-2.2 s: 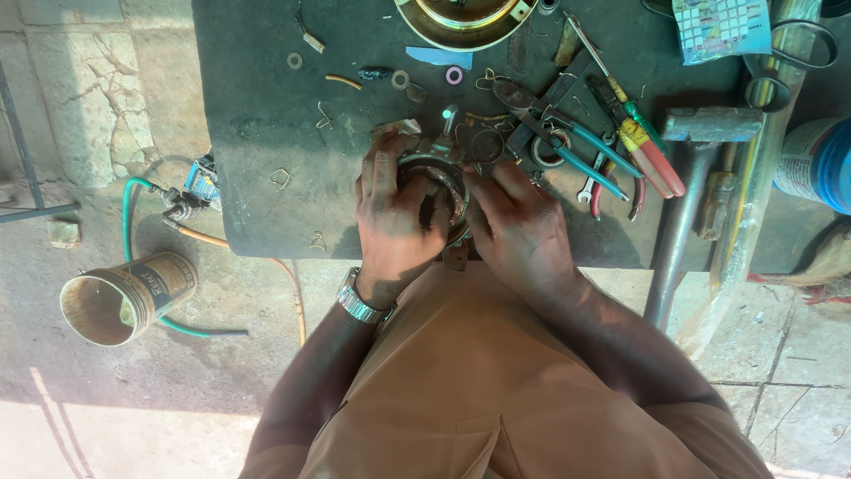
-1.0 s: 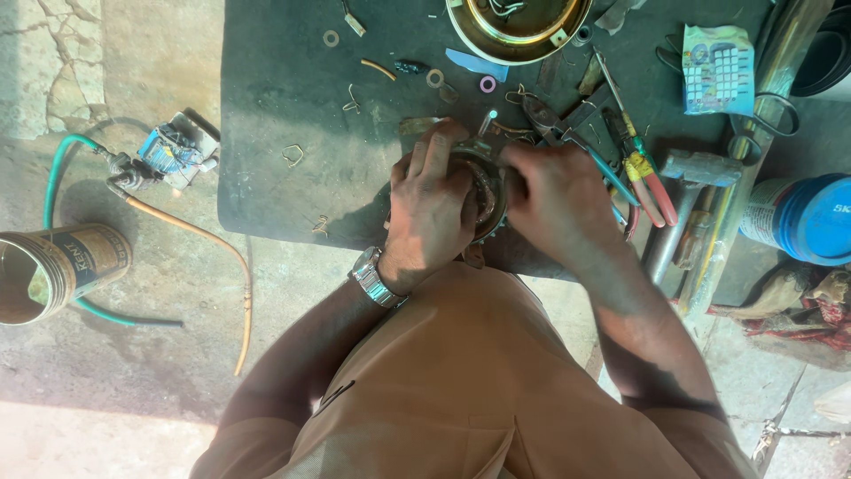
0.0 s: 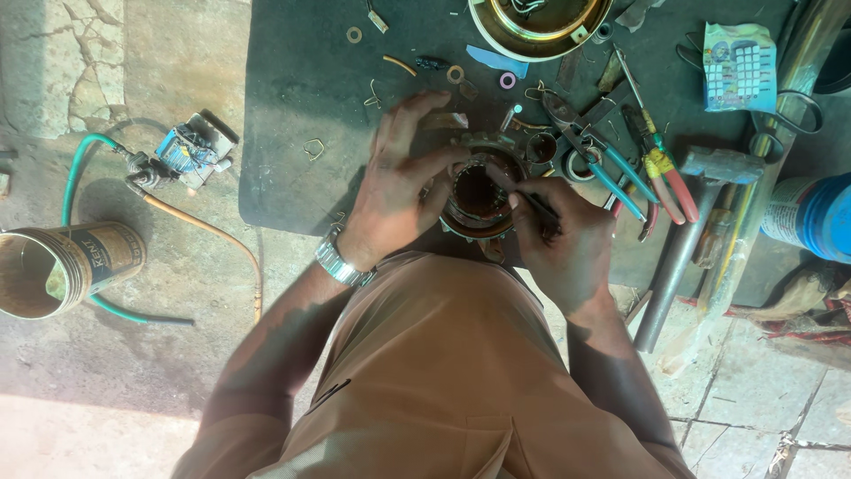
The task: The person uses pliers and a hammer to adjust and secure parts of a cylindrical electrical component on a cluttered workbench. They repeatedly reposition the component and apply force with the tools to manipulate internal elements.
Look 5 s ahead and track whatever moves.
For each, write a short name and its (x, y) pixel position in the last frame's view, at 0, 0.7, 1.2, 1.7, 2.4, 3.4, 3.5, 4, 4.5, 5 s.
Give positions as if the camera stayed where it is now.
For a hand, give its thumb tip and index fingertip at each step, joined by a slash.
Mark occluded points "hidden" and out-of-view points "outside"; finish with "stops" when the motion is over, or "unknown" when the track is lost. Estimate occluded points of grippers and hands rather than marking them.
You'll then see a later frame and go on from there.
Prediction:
flat dark metal scraper blade: (529, 198) (527, 204) (525, 207) (489, 185) (485, 187) (476, 183) (478, 183) (480, 179) (495, 174) (490, 164)
left hand: (446, 180)/(463, 160) (453, 170)/(445, 165) (454, 180)/(476, 139) (449, 174)/(466, 135) (440, 168)/(466, 133) (428, 184)/(438, 140) (426, 182)/(439, 142) (428, 171)/(447, 138) (434, 165)/(451, 134) (454, 141)/(474, 127)
right hand: (513, 199)/(520, 186) (486, 204)/(477, 191) (502, 201)/(505, 186) (488, 190)/(492, 173) (484, 195)/(489, 179) (473, 190)/(474, 171) (472, 190)/(473, 169) (478, 185)/(478, 166) (491, 182)/(498, 157) (495, 158)/(484, 143)

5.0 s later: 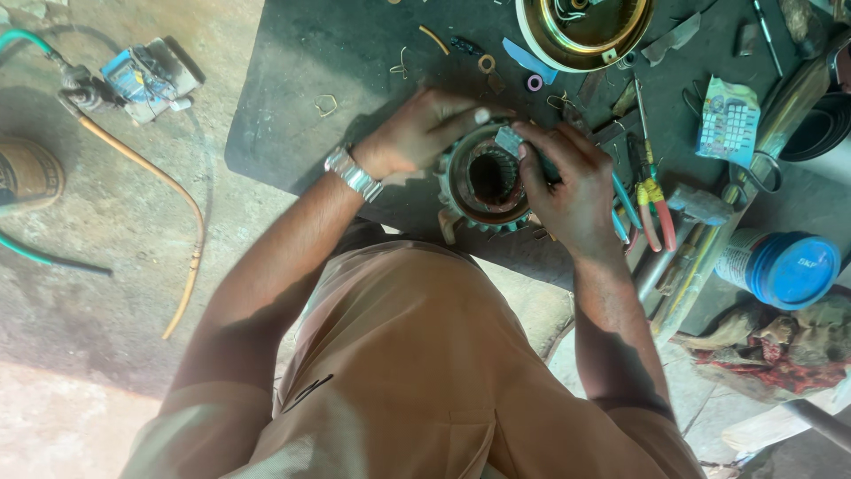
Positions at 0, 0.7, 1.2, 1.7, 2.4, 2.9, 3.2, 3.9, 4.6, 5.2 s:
flat dark metal scraper blade: (520, 149) (520, 144) (514, 164) (519, 154) (593, 160) (581, 185) (579, 188) (603, 201) (576, 234) (576, 234)
left hand: (486, 118)/(504, 111) (492, 113)/(508, 108) (491, 116)/(508, 114) (491, 118)/(505, 113) (486, 150)/(498, 112) (482, 152)/(493, 138) (492, 157)/(498, 134) (496, 166)/(520, 132) (488, 161)/(516, 127) (502, 147)/(513, 130)
right hand: (525, 145)/(522, 127) (518, 140)/(521, 124) (513, 160)/(510, 145) (511, 152)/(516, 137) (578, 156)/(589, 138) (566, 181)/(577, 164) (562, 184)/(572, 166) (603, 212)/(616, 183) (612, 225)/(630, 203) (625, 198)/(641, 186)

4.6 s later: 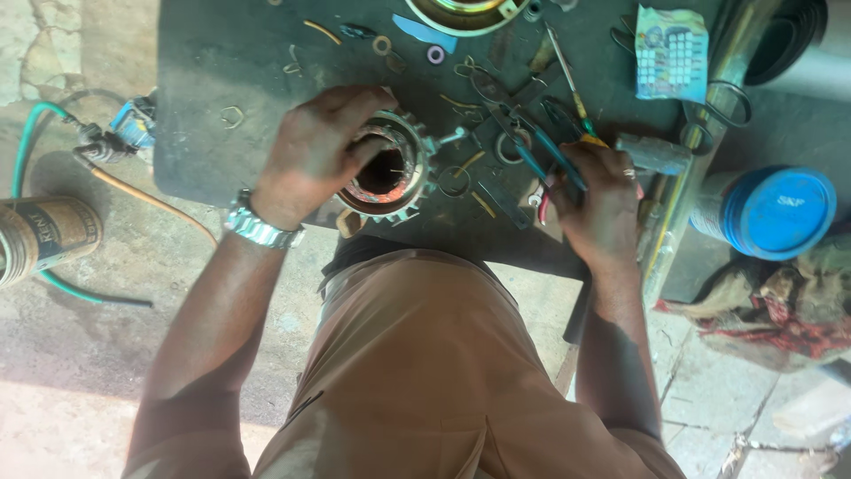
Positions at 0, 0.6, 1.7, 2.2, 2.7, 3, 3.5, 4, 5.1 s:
finned cylindrical motor stator housing: (383, 165) (385, 162) (378, 161) (370, 154) (366, 151) (362, 153) (358, 157) stops
pliers with red and yellow handles: (589, 144) (585, 140) (455, 188) (382, 171) (341, 169) (345, 166) (331, 161) (324, 161) (364, 160)
left hand: (382, 141)/(392, 99) (390, 124)/(395, 103) (382, 113)/(402, 108) (361, 131)/(369, 107) (351, 126)/(361, 99) (349, 128)/(358, 100) (343, 132)/(354, 101) (341, 133)/(352, 102) (332, 128)/(335, 106)
right hand: (561, 178)/(572, 150) (580, 145)/(594, 127) (481, 207)/(491, 179) (446, 224)/(449, 178) (397, 206)/(423, 200) (408, 206)/(438, 182) (413, 232)/(431, 196) (410, 236)/(428, 198) (482, 209)/(453, 157)

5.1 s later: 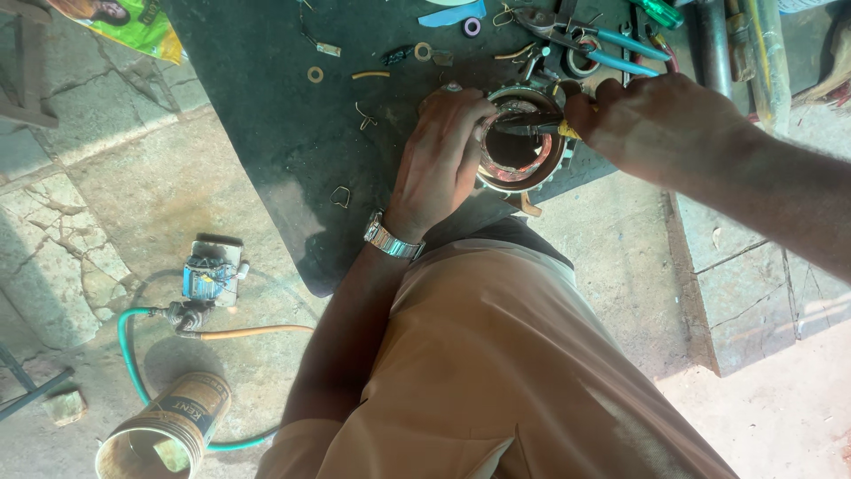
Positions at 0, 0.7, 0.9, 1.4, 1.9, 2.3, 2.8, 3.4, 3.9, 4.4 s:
finned cylindrical motor stator housing: (519, 141) (539, 150) (519, 148) (503, 139) (507, 126) (506, 131) (504, 134) (498, 141) (505, 145) (513, 136)
pliers with red and yellow handles: (561, 128) (640, 129) (610, 130) (615, 118) (561, 51) (543, 18) (583, 17) (582, 90) (619, 99) (647, 147)
left hand: (479, 131)/(485, 107) (517, 153)/(530, 134) (531, 152)/(519, 146) (499, 148)/(497, 145) (502, 137)/(495, 134) (498, 137)/(498, 123) (496, 128)/(493, 116) (496, 79)/(480, 88) (492, 92)/(478, 89) (494, 80)/(487, 75)
right hand: (642, 115)/(581, 92) (642, 138)/(627, 129) (609, 143)/(597, 134) (621, 133)/(593, 95) (598, 87)/(556, 53) (574, 112)/(558, 58) (586, 89)/(572, 47) (616, 96)/(627, 80) (626, 101)/(590, 50) (689, 126)/(697, 105)

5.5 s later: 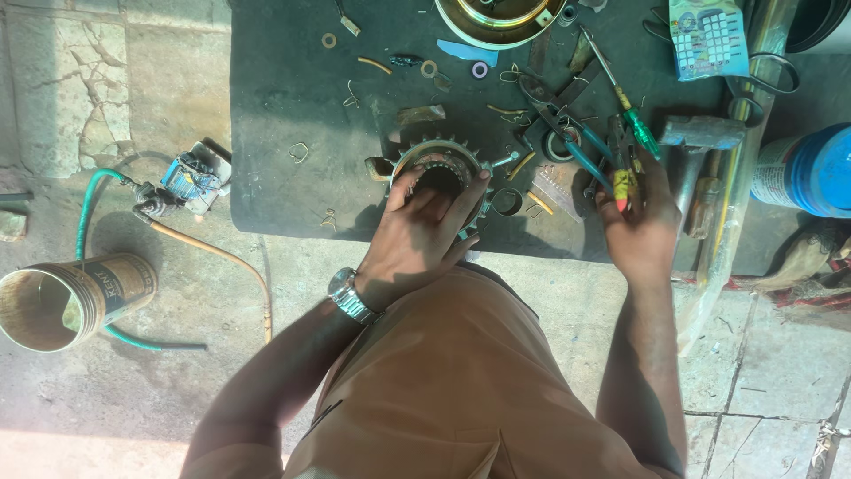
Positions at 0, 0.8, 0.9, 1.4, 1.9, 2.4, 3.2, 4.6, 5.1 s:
finned cylindrical motor stator housing: (436, 186) (440, 180) (442, 178) (446, 184) (451, 195) (457, 185) (461, 183) (468, 183) (462, 188)
pliers with red and yellow handles: (625, 176) (616, 158) (617, 156) (616, 158) (623, 250) (580, 245) (550, 241) (529, 249) (564, 243)
left hand: (472, 241)/(484, 171) (449, 242)/(483, 175) (452, 239)/(485, 178) (450, 264)/(493, 191) (447, 254)/(492, 165) (476, 231)/(489, 145) (469, 231)/(488, 149) stops
right hand: (602, 193)/(642, 145) (577, 203)/(594, 177) (589, 201)/(606, 170) (597, 197)/(641, 151) (571, 265)/(579, 250) (545, 277)/(560, 243) (541, 274)/(549, 233) (512, 274)/(516, 254) (536, 254)/(566, 215)

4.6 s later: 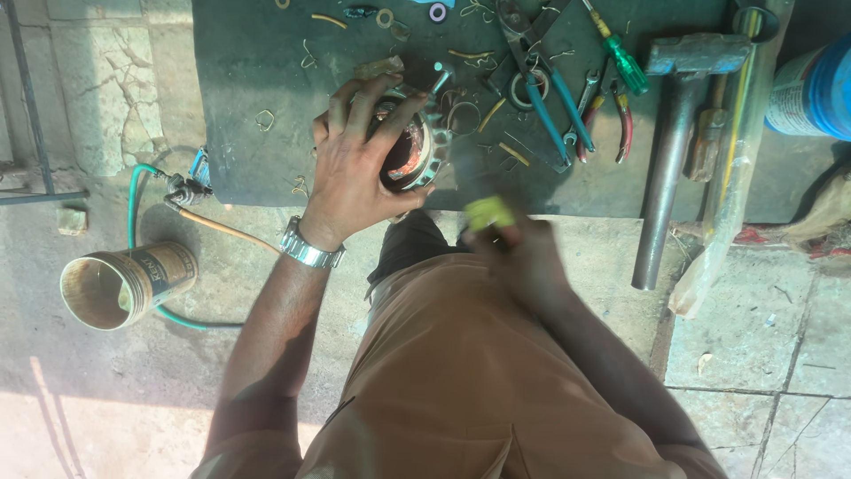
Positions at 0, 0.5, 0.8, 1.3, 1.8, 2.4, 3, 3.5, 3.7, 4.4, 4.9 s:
finned cylindrical motor stator housing: (403, 141) (398, 147) (398, 147) (424, 154) (422, 158) (420, 124) (422, 126) (420, 129) (418, 131) (429, 110) (434, 131)
pliers with red and yellow handles: (487, 210) (524, 201) (498, 219) (490, 242) (492, 258) (496, 188) (495, 184) (532, 182) (529, 176) (547, 145) (512, 167)
left hand: (423, 198)/(418, 105) (418, 198)/(414, 107) (423, 205)/(416, 109) (380, 221)/(481, 150) (371, 198)/(481, 160) (425, 195)/(455, 68) (418, 193)/(458, 74) (415, 192)/(453, 71) (416, 197)/(456, 73) (424, 187)/(462, 47) (425, 193)/(470, 62)
right hand: (469, 237)/(474, 216) (495, 215)/(523, 170) (496, 236)/(513, 184) (464, 247)/(478, 240) (453, 274)/(479, 255) (465, 240)/(514, 171) (468, 222)/(521, 168) (492, 226)/(558, 170) (480, 223)/(533, 158) (489, 195)/(543, 129) (500, 209)/(538, 144)

